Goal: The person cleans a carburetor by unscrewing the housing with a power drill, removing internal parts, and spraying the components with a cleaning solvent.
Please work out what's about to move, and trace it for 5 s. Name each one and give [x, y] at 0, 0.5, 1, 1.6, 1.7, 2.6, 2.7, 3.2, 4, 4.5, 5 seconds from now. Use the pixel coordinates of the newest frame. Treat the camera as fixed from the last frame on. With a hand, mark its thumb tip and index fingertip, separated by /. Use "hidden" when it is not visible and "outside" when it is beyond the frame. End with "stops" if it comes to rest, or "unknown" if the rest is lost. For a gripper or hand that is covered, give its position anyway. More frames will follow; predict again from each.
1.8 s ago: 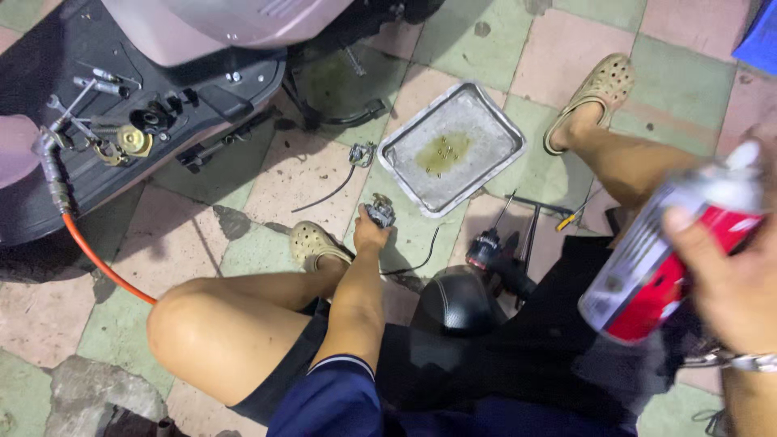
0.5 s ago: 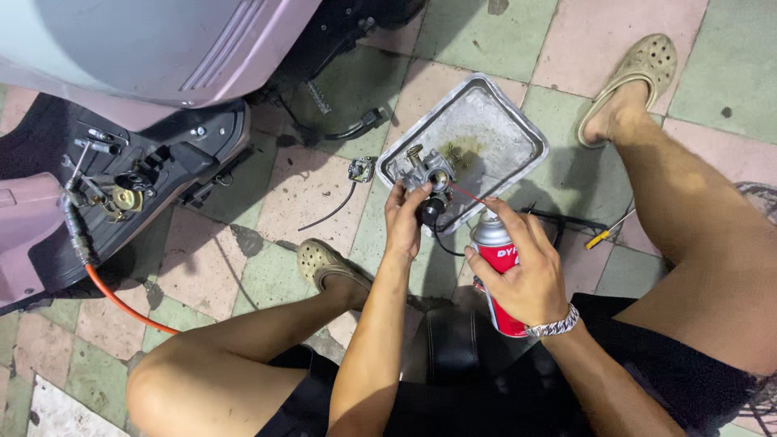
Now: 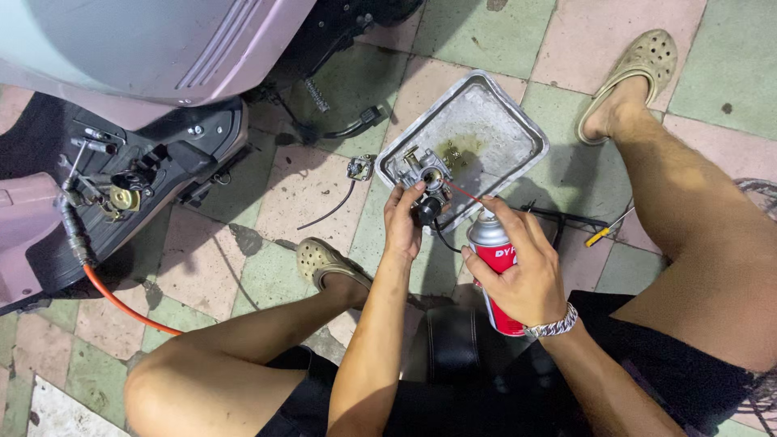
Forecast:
left hand: [419, 184]/[418, 178] [424, 187]/[414, 176] [430, 190]/[409, 178] [436, 191]/[405, 178] [436, 192]/[405, 179] [442, 192]/[401, 182] [436, 190]/[405, 182] [426, 192]/[422, 186] [416, 188]/[421, 192] [415, 189]/[414, 183] [434, 196]/[411, 178]
right hand: [469, 253]/[491, 198] [470, 250]/[490, 199] [469, 248]/[487, 198] [467, 249]/[481, 199] [467, 249]/[480, 199] [464, 250]/[474, 202] [464, 252]/[478, 203] [462, 252]/[476, 203] [461, 264]/[471, 211] [465, 260]/[477, 207] [466, 256]/[482, 205]

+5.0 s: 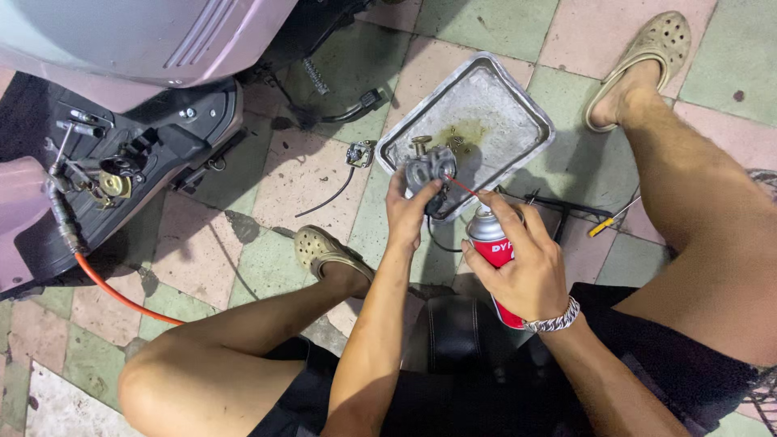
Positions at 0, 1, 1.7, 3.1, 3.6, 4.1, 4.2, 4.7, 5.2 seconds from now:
left hand: [435, 181]/[412, 162] [454, 195]/[413, 156] stops
right hand: [467, 244]/[485, 191] [457, 248]/[468, 195] [463, 234]/[479, 182] [467, 230]/[492, 175] [467, 229]/[492, 174] [464, 231]/[484, 178] [463, 232]/[481, 179] stops

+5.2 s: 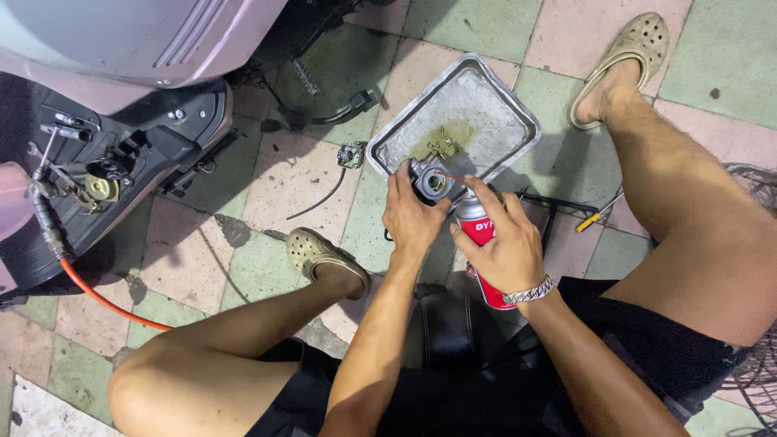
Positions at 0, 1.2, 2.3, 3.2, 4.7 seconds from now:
metal carburetor body: [431, 180] [418, 169] [422, 171] [422, 174] [411, 171]
red spray can with straw: [486, 249] [473, 237] [483, 246] [482, 247] [477, 255]
left hand: [446, 199]/[404, 159] [436, 182]/[391, 147] [436, 190]/[396, 149] [435, 192]/[399, 151] [425, 187]/[383, 151]
right hand: [455, 230]/[470, 178] [447, 239]/[454, 199] [453, 231]/[467, 186] [452, 230]/[468, 183] [446, 248]/[453, 199]

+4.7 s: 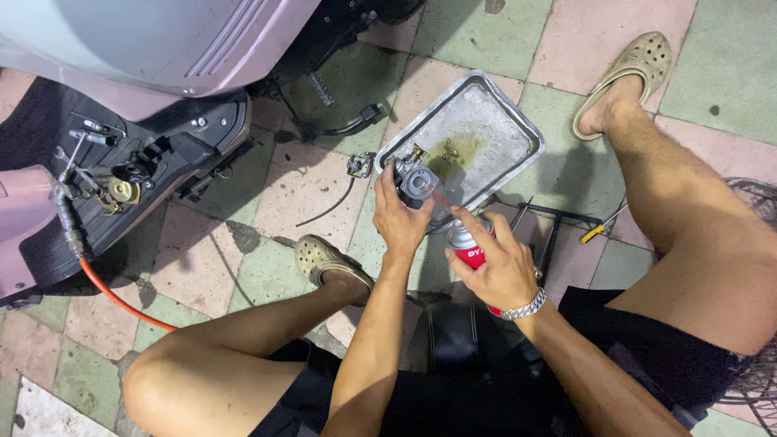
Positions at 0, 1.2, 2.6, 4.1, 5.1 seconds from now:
metal carburetor body: [415, 181] [424, 183] [416, 184] [434, 185] [423, 178]
red spray can with straw: [480, 261] [470, 253] [492, 264] [497, 258] [549, 247]
left hand: [429, 197]/[389, 161] [441, 198]/[399, 164] [419, 188]/[397, 177] [417, 184]/[421, 185] [393, 185]/[410, 188]
right hand: [449, 255]/[457, 207] [440, 243]/[450, 196] [461, 243]/[476, 195] [467, 238]/[485, 190] [480, 263]/[525, 224]

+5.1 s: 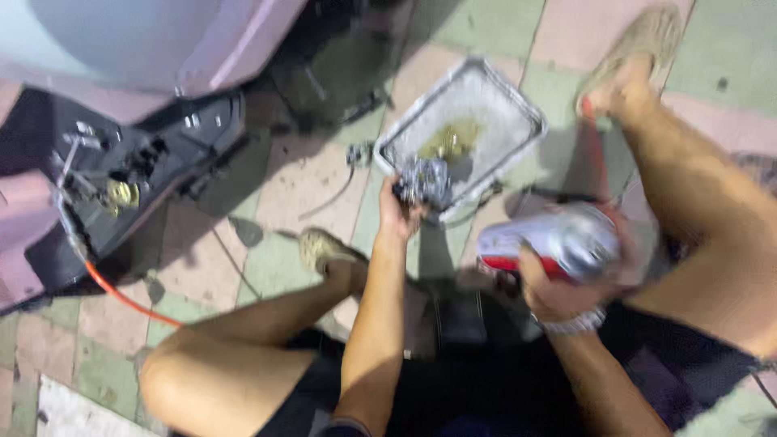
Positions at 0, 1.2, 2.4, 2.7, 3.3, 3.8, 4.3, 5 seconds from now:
red spray can with straw: [552, 246] [493, 307] [486, 297] [469, 290] [465, 281] [466, 272] [469, 272] [476, 279]
right hand: [484, 265]/[528, 225] [460, 293]/[484, 247] [457, 279]/[478, 234] [439, 274]/[456, 226] [435, 260]/[452, 213] [439, 249]/[459, 203] [439, 251]/[459, 205] [446, 258]/[465, 211]

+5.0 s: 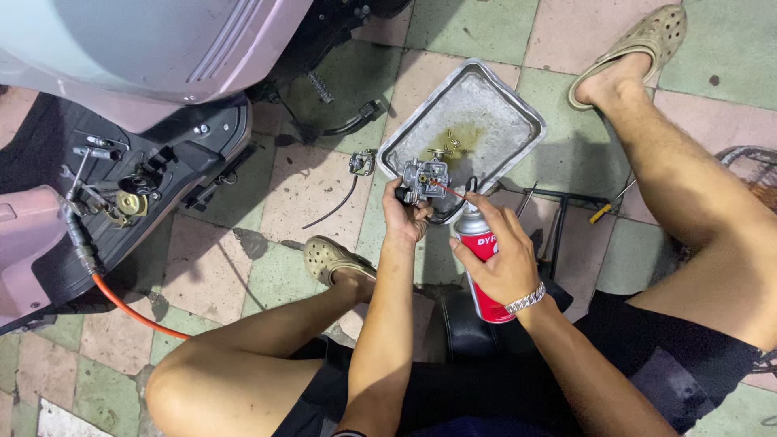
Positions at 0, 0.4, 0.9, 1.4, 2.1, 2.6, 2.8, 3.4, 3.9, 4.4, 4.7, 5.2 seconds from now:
red spray can with straw: [486, 262] [485, 261] [489, 264] [492, 265] [492, 269] [493, 270] [493, 270] [492, 263] [486, 261] [492, 254] [495, 262] [515, 252]
left hand: [398, 178]/[414, 183] [398, 177]/[415, 184] [397, 176]/[413, 183] [397, 176]/[413, 182] [397, 176]/[412, 183] [398, 176]/[414, 184] [397, 176]/[414, 183] [399, 177]/[415, 182] [406, 171]/[417, 178] [418, 170]/[420, 167] [417, 168]/[412, 164] [422, 172]/[409, 165]
right hand: [455, 242]/[473, 194] [456, 241]/[474, 192] [459, 243]/[478, 195] [462, 244]/[481, 194] [461, 248]/[481, 199] [463, 249]/[482, 201] [463, 250]/[480, 203] [461, 243]/[478, 193] [456, 241]/[472, 192] [462, 233]/[479, 185] [463, 241]/[479, 194] [491, 228]/[513, 184]

